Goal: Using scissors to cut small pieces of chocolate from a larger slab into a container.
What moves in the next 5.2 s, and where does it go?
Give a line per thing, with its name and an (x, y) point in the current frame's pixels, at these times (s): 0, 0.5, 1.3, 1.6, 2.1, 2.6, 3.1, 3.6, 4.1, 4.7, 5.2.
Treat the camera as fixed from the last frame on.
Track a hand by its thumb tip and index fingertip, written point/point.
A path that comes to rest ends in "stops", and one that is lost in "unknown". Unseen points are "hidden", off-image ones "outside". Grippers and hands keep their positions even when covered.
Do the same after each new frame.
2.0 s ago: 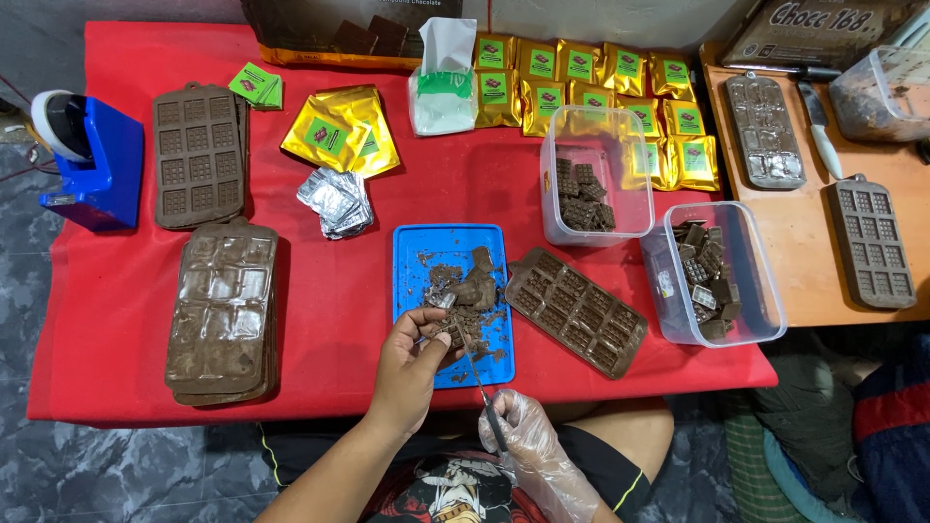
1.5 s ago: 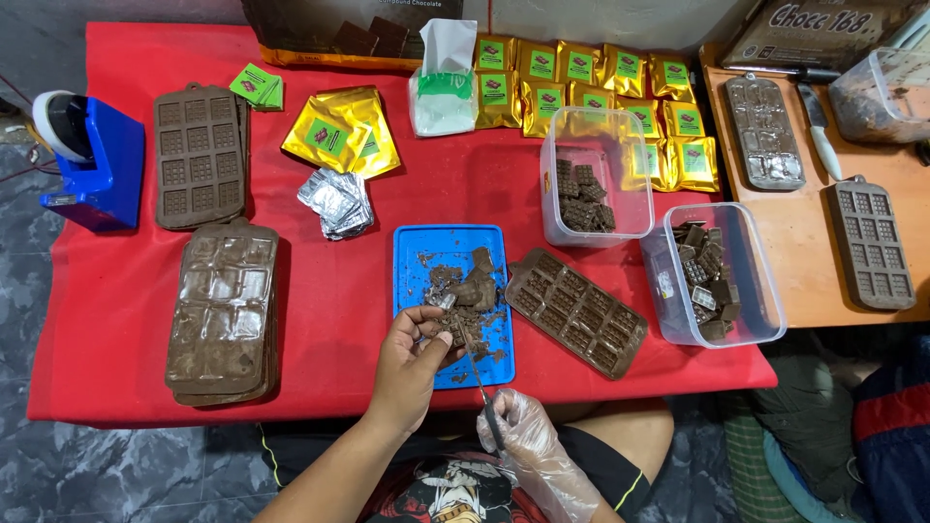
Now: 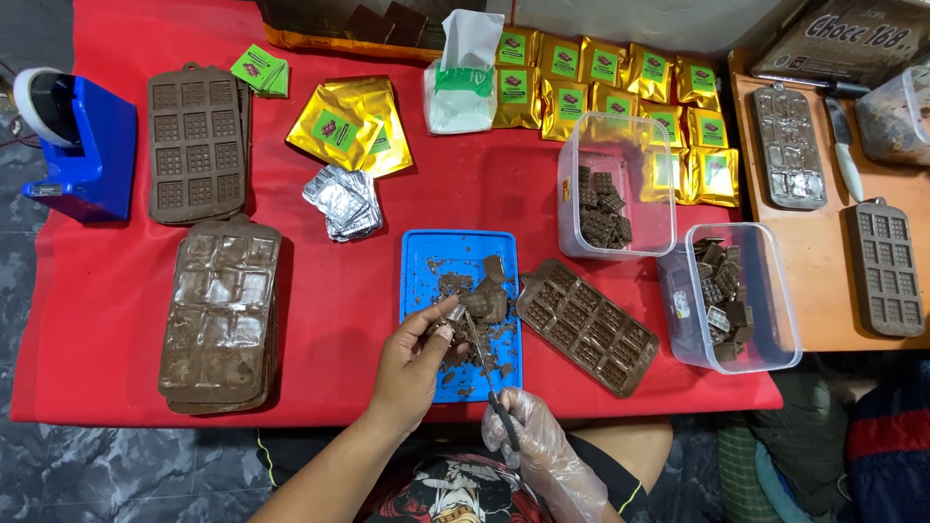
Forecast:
black-handled scissors: (490, 389) (489, 393) (488, 393) (493, 393) (503, 362) (505, 366) (514, 371) (512, 366) (514, 368) (511, 368) (505, 365)
small chocolate piece: (448, 325) (446, 325) (448, 328) (449, 324) (450, 311) (454, 312) (470, 304) (467, 304) (475, 304) (465, 303) (463, 309)
left hand: (448, 330)/(455, 298) (456, 333)/(452, 308) (456, 333)/(451, 313) (456, 328)/(450, 311) (463, 319)/(457, 300) (468, 326)/(461, 302) (470, 319)/(464, 290) (472, 317)/(459, 294) (479, 318)/(471, 292) (476, 318)/(466, 293) (472, 321)/(461, 308)
right hand: (496, 420)/(500, 419) (485, 424)/(503, 416) (484, 424)/(500, 418) (488, 414)/(504, 419) (508, 388)/(526, 389) (506, 394)/(525, 389) (508, 387)/(530, 389) (509, 389)/(531, 387) (511, 393)/(538, 395) (506, 389)/(535, 401) (504, 395)/(531, 405)

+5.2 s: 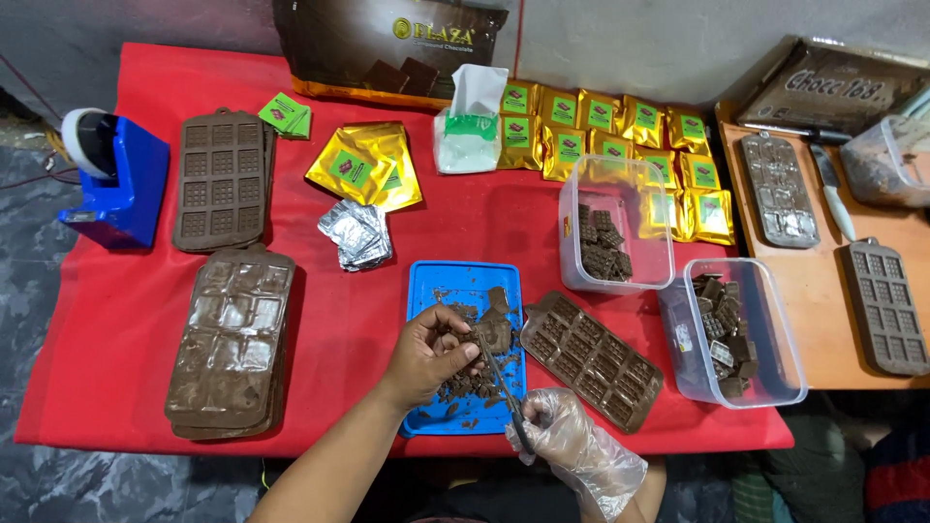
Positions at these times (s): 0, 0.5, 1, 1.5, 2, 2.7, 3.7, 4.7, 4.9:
small chocolate piece: (466, 337) (472, 334) (469, 330) (463, 325) (469, 328) (435, 338) hidden hidden hidden
left hand: (475, 348)/(464, 335) (469, 345)/(467, 330) (470, 341)/(471, 315) (471, 337)/(471, 315) (473, 337)/(470, 314) (444, 342)/(440, 327) (462, 359)/(467, 340) (444, 345)/(448, 337) (444, 345)/(447, 339)
right hand: (506, 426)/(534, 437) (523, 419)/(534, 426) (511, 405)/(525, 423) (504, 416)/(531, 422) (506, 408)/(528, 419) (538, 413)/(553, 393) (518, 378)/(520, 370) (614, 227)/(624, 252) (599, 217)/(607, 244)

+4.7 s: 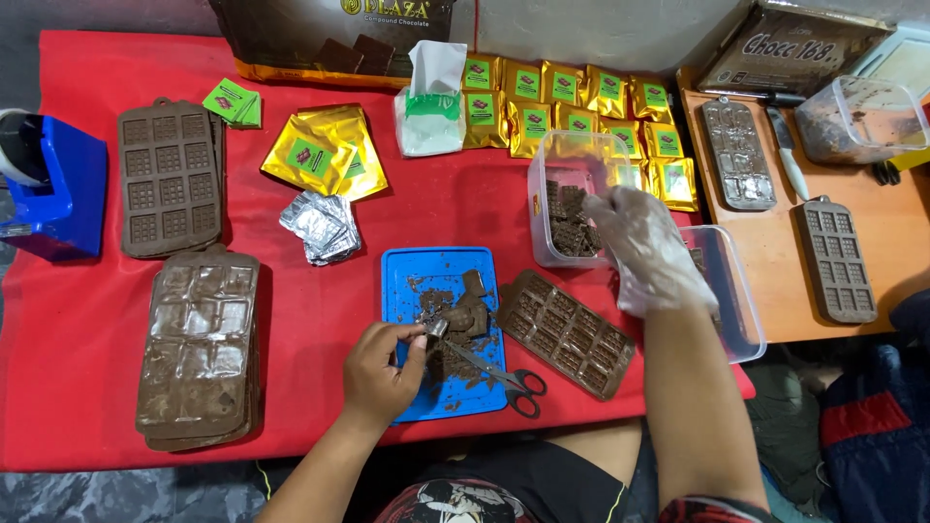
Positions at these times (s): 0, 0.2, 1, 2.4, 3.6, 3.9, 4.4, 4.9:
left hand: (420, 337)/(424, 328) (420, 337)/(423, 330) (447, 343)/(421, 312) (462, 397)/(461, 370) (452, 390)/(442, 354) (438, 363)/(427, 338) (462, 381)/(454, 336) (452, 376)/(441, 332)
right hand: (580, 207)/(592, 232) (566, 197)/(575, 224) (521, 401)/(538, 384) (505, 410)/(529, 381) (505, 418)/(528, 383) stops

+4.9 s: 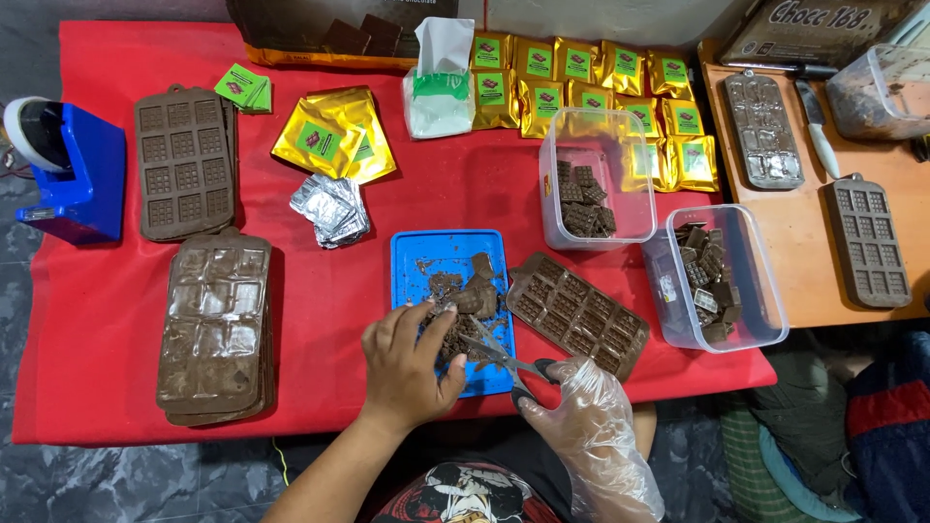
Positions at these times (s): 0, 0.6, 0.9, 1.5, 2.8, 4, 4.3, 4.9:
black-handled scissors: (510, 363) (517, 357) (517, 358) (509, 367) (492, 386) stops
left hand: (461, 356)/(450, 312) (454, 327)/(430, 298) (456, 314)/(434, 297) (426, 300)/(442, 322) (460, 327)/(448, 331) stops
right hand: (522, 397)/(543, 363) (528, 391)/(552, 363) (528, 394)/(552, 366) (511, 407)/(526, 393) (489, 407)/(495, 431) (493, 405)/(506, 422) (490, 408)/(504, 421) (496, 403)/(509, 412)

